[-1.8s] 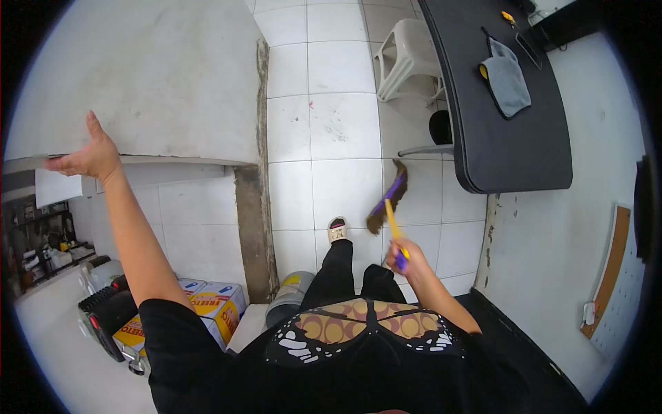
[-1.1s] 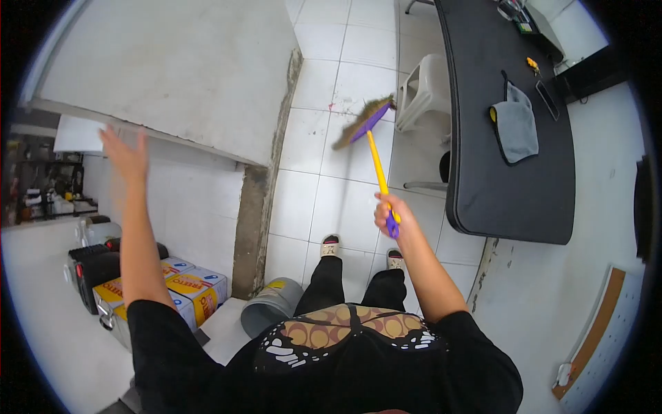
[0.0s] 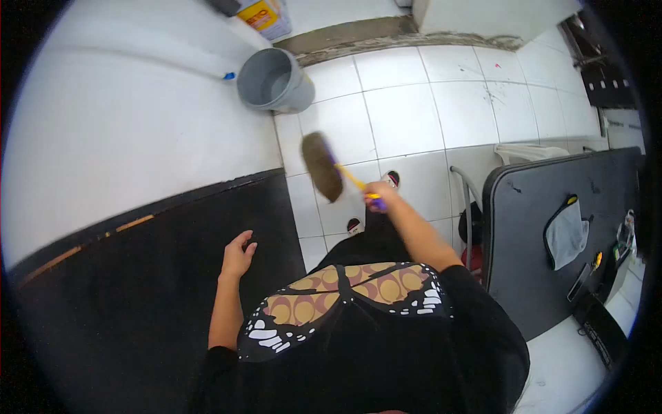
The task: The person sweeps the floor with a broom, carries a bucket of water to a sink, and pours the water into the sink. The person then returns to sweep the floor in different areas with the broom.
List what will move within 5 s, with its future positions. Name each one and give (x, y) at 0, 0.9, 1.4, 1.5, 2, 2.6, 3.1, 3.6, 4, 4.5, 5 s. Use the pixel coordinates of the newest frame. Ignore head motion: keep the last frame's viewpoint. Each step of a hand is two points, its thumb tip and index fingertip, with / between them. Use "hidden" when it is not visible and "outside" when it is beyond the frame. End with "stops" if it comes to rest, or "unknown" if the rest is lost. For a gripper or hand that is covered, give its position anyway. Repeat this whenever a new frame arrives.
broom with yellow handle and purple head: (342, 170) (280, 166) (280, 142) (290, 138) (429, 86) (430, 89) (561, 140) (574, 224) (577, 225) (581, 215) (581, 215)
left hand: (254, 245)/(250, 233) (225, 273)/(221, 265) (248, 240)/(244, 231) (250, 230)/(247, 222) (257, 216)/(256, 208) (259, 131)/(260, 124) (296, 103)/(300, 97) (313, 159)/(313, 153) (282, 135)/(281, 135) (268, 100)/(269, 111) (271, 103)/(273, 107)
right hand: (363, 189)/(365, 191) (315, 191)/(320, 192) (311, 181)/(313, 183) (319, 157)/(319, 160) (435, 109)/(437, 110) (449, 173)/(453, 155) (493, 277)/(513, 267) (503, 292)/(515, 289) (501, 289)/(520, 293) (362, 65)/(361, 56) (289, 62)/(295, 62)

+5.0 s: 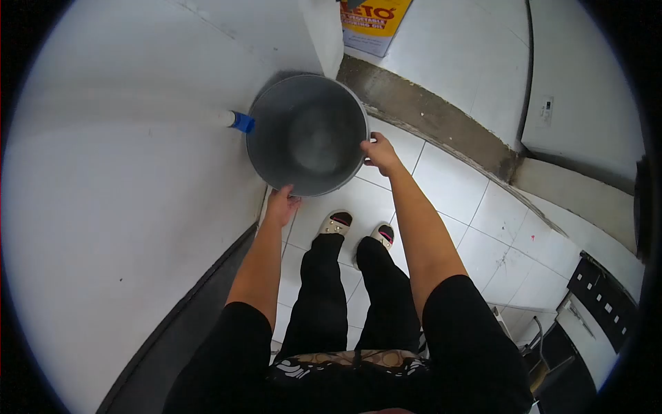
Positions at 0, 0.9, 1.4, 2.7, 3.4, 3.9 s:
gray plastic bucket: (308, 136) (483, 304) (550, 377) (603, 350) hidden hidden
left hand: (289, 185)/(288, 183) (443, 327)/(432, 307) (561, 389)/(554, 384) unknown
right hand: (360, 143)/(367, 138) (479, 359)/(479, 351) outside unknown

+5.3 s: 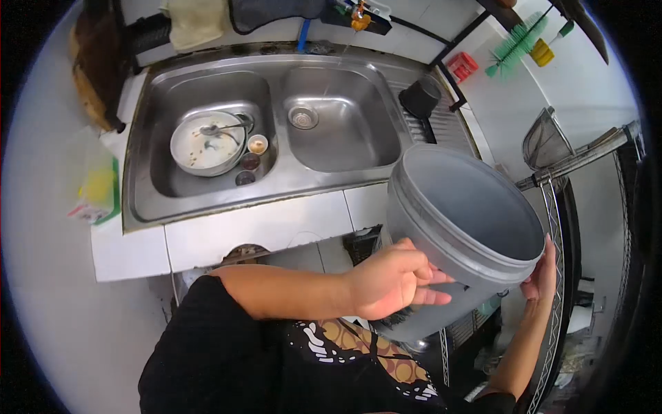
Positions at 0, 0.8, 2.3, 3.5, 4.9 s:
gray plastic bucket: (458, 236) (446, 222) (413, 201) (401, 199) (399, 202)
left hand: (429, 271)/(445, 255) (405, 225)/(430, 214) (362, 186)/(358, 180) (347, 172)/(337, 174) (335, 167)/(345, 165)
right hand: (548, 237)/(528, 239) (547, 216)/(527, 230) (526, 145)/(515, 171) (519, 129)/(511, 153) (507, 113)/(502, 144)

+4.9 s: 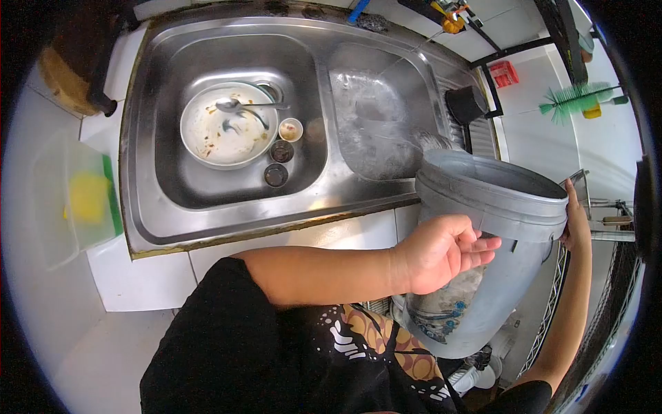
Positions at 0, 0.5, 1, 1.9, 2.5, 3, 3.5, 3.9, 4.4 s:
left hand: (473, 236)/(477, 232) (471, 234)/(478, 233) (471, 231)/(469, 233) (460, 218)/(465, 221) (457, 216)/(460, 218) (446, 216)/(433, 222) (431, 213)/(421, 201) (431, 209)/(421, 204) (426, 203)/(419, 207)
right hand: (569, 181)/(554, 199) (568, 178)/(554, 182) (564, 175)/(551, 182) (560, 156)/(546, 166) (555, 148)/(542, 158) (546, 141)/(535, 153) (538, 128)/(528, 143) (535, 125)/(527, 140) (527, 115)/(526, 138)

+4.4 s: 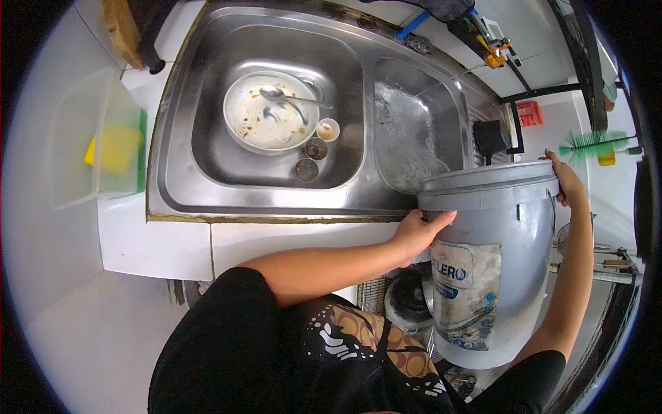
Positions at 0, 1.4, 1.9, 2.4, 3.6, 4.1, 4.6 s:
gray plastic bucket: (488, 259) (486, 255) (495, 271) (488, 321) (350, 398) (305, 403) (315, 383)
left hand: (453, 215)/(442, 220) (449, 207)/(441, 216) (461, 242)/(446, 223) (417, 337)/(428, 288) outside outside outside
right hand: (548, 151)/(544, 172) (545, 143)/(549, 173) (574, 192)/(560, 199) (533, 344)/(544, 324) (386, 397)/(391, 376) (354, 394)/(357, 369) (500, 215)/(504, 201)

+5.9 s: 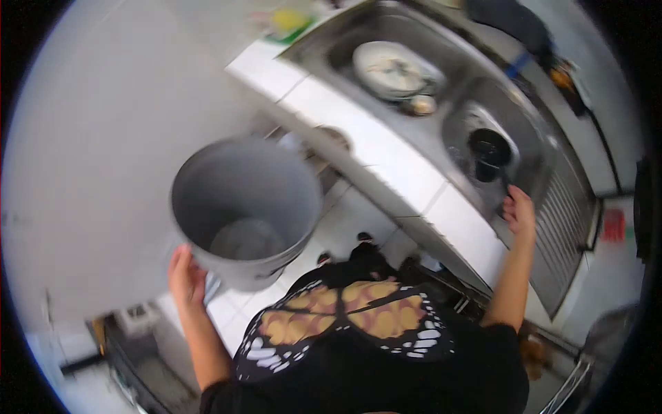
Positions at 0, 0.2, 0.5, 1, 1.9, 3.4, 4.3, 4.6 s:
gray plastic bucket: (247, 212) (250, 207) (248, 207) (236, 214) (357, 77) (517, 92) (179, 116) (157, 239)
black water dipper with handle: (489, 154) (466, 127) (318, 111) (186, 167) (569, 178) (575, 202) (516, 135) (506, 119)
left hand: (185, 248)/(185, 247) (187, 240)/(190, 239) (188, 242)/(199, 236) (185, 252)/(196, 242) outside (578, 101)/(549, 47) unknown
right hand: (512, 187)/(509, 187) (501, 180)/(498, 170) (394, 164)/(394, 135) (265, 207)/(247, 191) (558, 233)/(565, 227) (557, 250)/(564, 246) (529, 161)/(527, 165) (524, 141)/(522, 147)

